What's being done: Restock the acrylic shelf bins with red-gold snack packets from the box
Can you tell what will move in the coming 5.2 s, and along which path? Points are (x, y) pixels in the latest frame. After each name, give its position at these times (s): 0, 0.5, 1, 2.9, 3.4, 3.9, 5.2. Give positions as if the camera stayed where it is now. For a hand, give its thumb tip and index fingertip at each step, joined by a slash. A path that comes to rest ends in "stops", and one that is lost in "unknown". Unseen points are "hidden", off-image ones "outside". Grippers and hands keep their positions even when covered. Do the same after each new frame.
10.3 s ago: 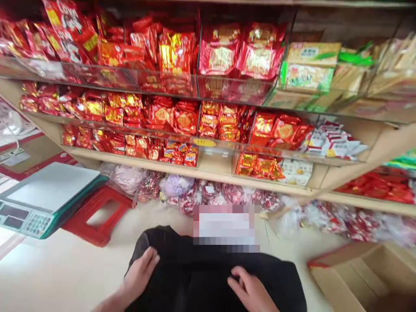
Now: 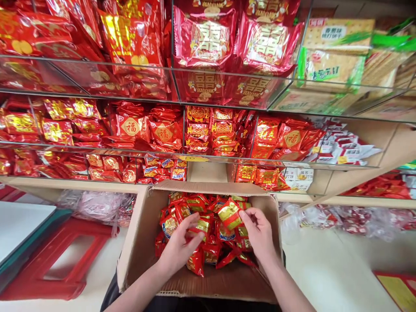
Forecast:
red-gold snack packet: (230, 213) (224, 245) (218, 232) hidden hidden hidden hidden
left hand: (202, 234)/(201, 216) (215, 235)/(220, 228) (208, 219)/(221, 219) (167, 184)/(169, 188) stops
right hand: (242, 215)/(244, 217) (241, 224)/(236, 232) (212, 267)/(207, 258) unknown

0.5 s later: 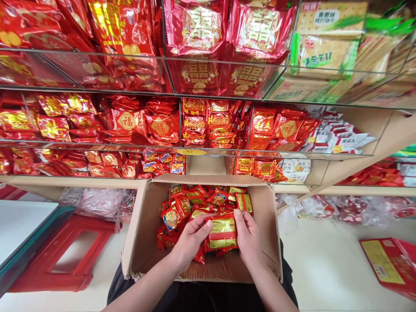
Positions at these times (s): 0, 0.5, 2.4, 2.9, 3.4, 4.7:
red-gold snack packet: (221, 231) (215, 219) hidden hidden hidden hidden
left hand: (212, 222)/(217, 216) (206, 208)/(218, 208) (165, 177)/(167, 181) stops
right hand: (237, 212)/(233, 220) (209, 252)/(205, 244) unknown

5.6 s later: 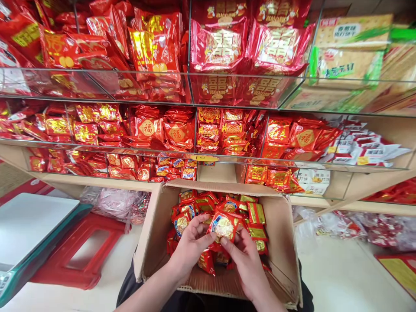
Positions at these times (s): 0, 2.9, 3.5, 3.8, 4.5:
red-gold snack packet: (222, 226) hidden (210, 163) stops
red-gold snack packet: hidden (183, 224) (183, 224) (188, 213) (209, 229)
left hand: (214, 230)/(212, 217) (182, 181)/(179, 188) (184, 188)/(187, 182) (189, 227)/(194, 211) (209, 224)/(205, 217)

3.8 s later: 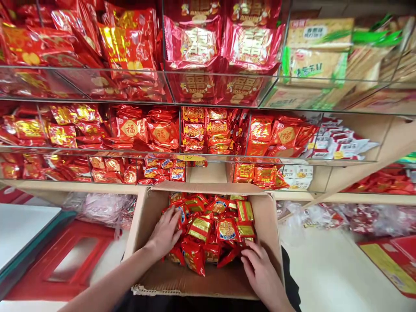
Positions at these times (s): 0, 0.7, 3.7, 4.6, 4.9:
red-gold snack packet: (177, 215) (196, 230) hidden (198, 163) (198, 163)
red-gold snack packet: hidden hidden (167, 213) (178, 212) (178, 216)
left hand: (178, 230)/(183, 213) (194, 225)/(191, 218) (168, 181)/(168, 185) (185, 214)/(176, 204) (180, 222)/(177, 203)
right hand: (246, 259)/(243, 256) (228, 241)/(224, 235) (203, 179)/(204, 176) (256, 243)/(250, 237) (252, 244)/(248, 241)

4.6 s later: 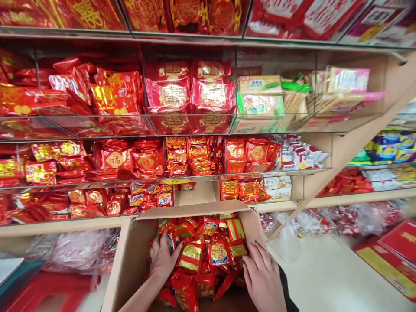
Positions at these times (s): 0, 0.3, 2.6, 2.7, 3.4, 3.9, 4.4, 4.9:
red-gold snack packet: (169, 241) (168, 246) hidden hidden hidden (188, 189) stops
left hand: (176, 243)/(166, 233) (170, 253)/(166, 231) (154, 212)/(157, 215) (154, 212)/(157, 215) (154, 212)/(156, 215) (152, 211)/(155, 214) (164, 254)/(170, 242) (157, 253)/(168, 240)

